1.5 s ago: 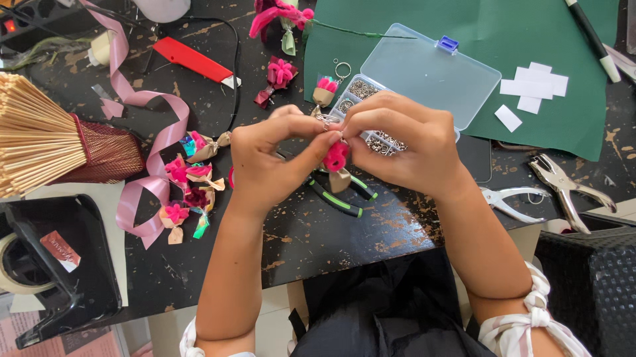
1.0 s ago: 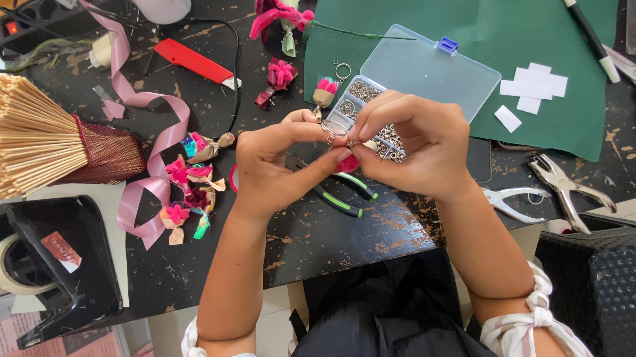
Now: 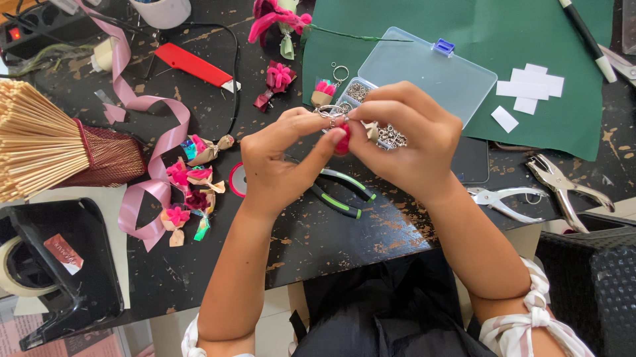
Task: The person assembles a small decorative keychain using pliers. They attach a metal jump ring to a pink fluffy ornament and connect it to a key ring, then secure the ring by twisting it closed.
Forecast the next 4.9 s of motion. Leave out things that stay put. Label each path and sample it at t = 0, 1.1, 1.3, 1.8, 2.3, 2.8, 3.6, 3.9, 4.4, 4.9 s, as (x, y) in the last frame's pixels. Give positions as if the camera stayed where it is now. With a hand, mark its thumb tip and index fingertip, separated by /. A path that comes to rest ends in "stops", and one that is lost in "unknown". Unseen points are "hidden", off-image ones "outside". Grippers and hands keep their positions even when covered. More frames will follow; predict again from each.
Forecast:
pink fluffy mini bouquet ornament: (348, 137) (346, 115) (328, 105) (324, 104) (334, 106) (346, 121) (340, 132) (340, 124) (341, 124) (345, 123)
silver key ring with chain: (331, 112) (329, 115) (327, 117) (326, 119) (335, 120) (339, 110) (329, 108) (328, 102) (334, 105) (328, 130)
left hand: (339, 132)/(336, 123) (340, 124)/(333, 123) (333, 122)/(333, 122) (334, 125)/(332, 124) (340, 129)/(341, 127) (345, 129)/(340, 125) (327, 116)/(336, 143) (329, 117)/(337, 105) (331, 118)/(340, 110) (327, 117)/(309, 97)
right hand: (351, 112)/(355, 118) (351, 123)/(348, 116) (348, 125)/(345, 118) (346, 117)/(343, 119) (356, 113)/(355, 126) (359, 106)/(357, 114) (348, 110)/(349, 116) (349, 104)/(350, 114) (344, 114)/(350, 114) (352, 114)/(343, 122)

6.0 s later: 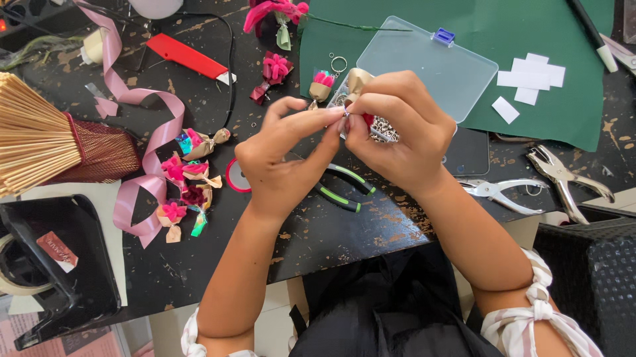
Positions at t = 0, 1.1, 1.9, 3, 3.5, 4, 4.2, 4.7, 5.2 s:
pink fluffy mini bouquet ornament: (362, 103) (373, 114) (345, 116) (321, 94) (319, 100) (322, 99) (333, 105) (348, 106) (345, 111)
left hand: (341, 121)/(340, 119) (341, 127)/(339, 127) (363, 120)/(345, 97) (332, 118)/(339, 109) (330, 119)/(335, 111) (333, 119)/(335, 112) (342, 119)/(332, 107) (348, 119)/(341, 113) (347, 118)/(338, 104)
right hand: (353, 99)/(350, 110) (361, 114)/(354, 125) (361, 104)/(359, 106) (343, 116)/(351, 115) (343, 120)/(344, 119) (350, 109)/(349, 117) (358, 110)/(357, 118) (370, 105)/(370, 109) (367, 105)/(370, 109)

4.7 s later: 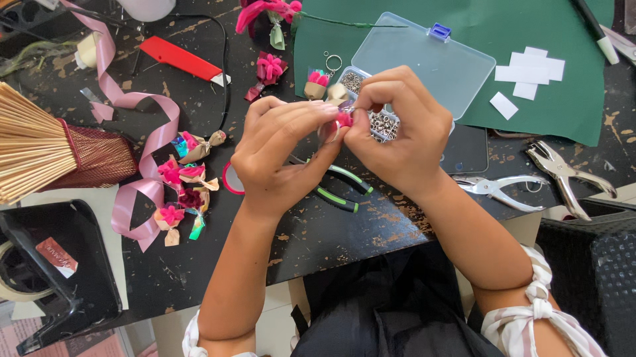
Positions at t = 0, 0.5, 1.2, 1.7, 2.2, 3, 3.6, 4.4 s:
pink fluffy mini bouquet ornament: (340, 109) (337, 114) (344, 112) (386, 108) (367, 110) (341, 127) (342, 128) (332, 129)
silver key ring with chain: (329, 130) (330, 127) (323, 109) (288, 109) (303, 126) (326, 114) hidden hidden
left hand: (341, 122)/(333, 116) (340, 121)/(329, 108) (322, 116)/(318, 101) (294, 99)/(305, 94) (298, 121)/(311, 95) (318, 114)/(320, 109) (318, 115)/(327, 115) (320, 113)/(319, 117)
right hand: (363, 107)/(362, 111) (360, 107)/(362, 112) (366, 88)/(368, 92) (376, 93)/(387, 99) (344, 97)/(363, 95) (341, 110)/(360, 109) (342, 112)/(354, 107) (332, 105)/(330, 99)

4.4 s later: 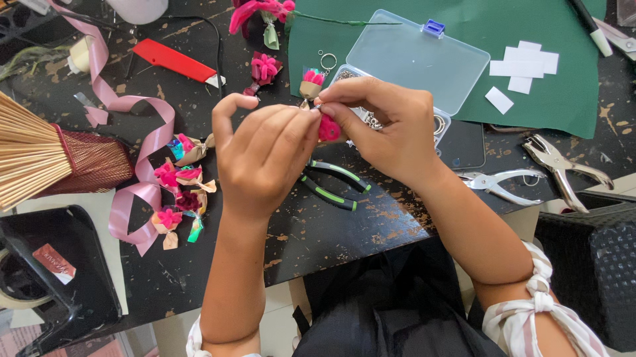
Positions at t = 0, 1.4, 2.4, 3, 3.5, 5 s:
pink fluffy mini bouquet ornament: (328, 128) (330, 179) (328, 117) (312, 115) (296, 112) (343, 169)
green and black pliers: (330, 178) (330, 178) (330, 178) (330, 178) (330, 178) (422, 203)
left hand: (315, 113)/(314, 116) (315, 127)/(319, 137) (349, 133)/(335, 105) (324, 113)/(329, 109) (297, 109)/(296, 108) (355, 194)/(355, 187)
right hand: (328, 105)/(325, 99) (330, 137)/(330, 131) (352, 103)/(353, 103) (336, 103)/(338, 107) (322, 197)/(337, 187) (438, 258)/(464, 249)

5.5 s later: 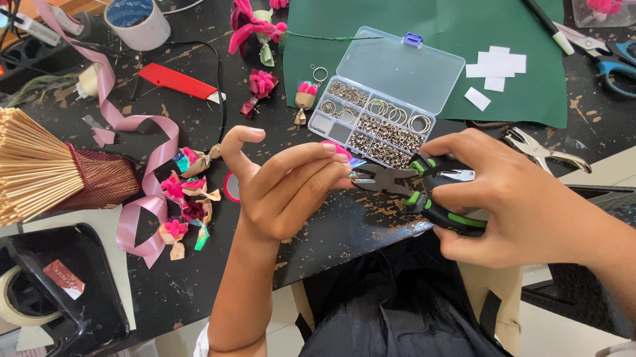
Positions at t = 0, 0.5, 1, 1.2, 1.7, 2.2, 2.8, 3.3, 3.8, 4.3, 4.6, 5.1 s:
pink fluffy mini bouquet ornament: (340, 155) (346, 155) (327, 128) (325, 126) (332, 138) (355, 160) (356, 161) (355, 162) (354, 163) (353, 163) (347, 158) (353, 164)
silver key ring with chain: hidden hidden hidden hidden (353, 149) (367, 171) (373, 178) (375, 192) (377, 194) (368, 180) (361, 173) (364, 177)
green and black pliers: (415, 188) (419, 185) (397, 201) (380, 214) (378, 206) (433, 197) (435, 191) (434, 199) (432, 198) (435, 191) (363, 203) (374, 200)
left hand: (351, 170)/(344, 165) (358, 175)/(352, 169) (343, 137)/(343, 141) (342, 134)/(338, 141) (352, 146)/(343, 154) (366, 166)/(355, 173) (371, 177)/(363, 176) (376, 190)/(362, 194) (376, 186)/(363, 193) (361, 172)/(356, 178) (350, 163)/(345, 169) (357, 168)/(352, 175)
right hand: (437, 229)/(461, 220) (448, 224)/(461, 215) (423, 210)/(388, 210) (398, 217)/(393, 216) (387, 225)/(401, 214) (451, 236)/(461, 233) (450, 233)/(470, 223) (460, 239)/(474, 231) (470, 239)/(466, 220) (458, 220)/(451, 209) (370, 221)/(376, 206) (385, 190)/(386, 183)

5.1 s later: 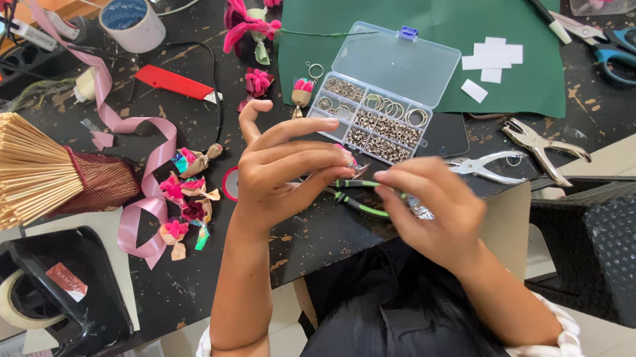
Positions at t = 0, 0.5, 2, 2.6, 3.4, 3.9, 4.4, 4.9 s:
pink fluffy mini bouquet ornament: (347, 159) (350, 156) (334, 134) (351, 163) (365, 177) (363, 184) (360, 173) (362, 176)
silver key ring with chain: (359, 172) (360, 169) hidden (373, 186) (370, 184) (367, 168) (363, 153) (365, 167)
left hand: (351, 163)/(347, 170) (357, 166)/(351, 171) (356, 145)/(364, 147) (364, 184)/(365, 178) (363, 187)/(361, 182) (360, 166)/(355, 163) (355, 149)/(355, 143) (362, 153)/(357, 148)
right hand: (381, 185)/(381, 177) (365, 172)/(368, 165) (373, 147)/(370, 148) (378, 177)/(380, 177) (380, 175)/(376, 176) (373, 160)/(371, 162) (374, 147)/(367, 145) (364, 159)/(369, 148)

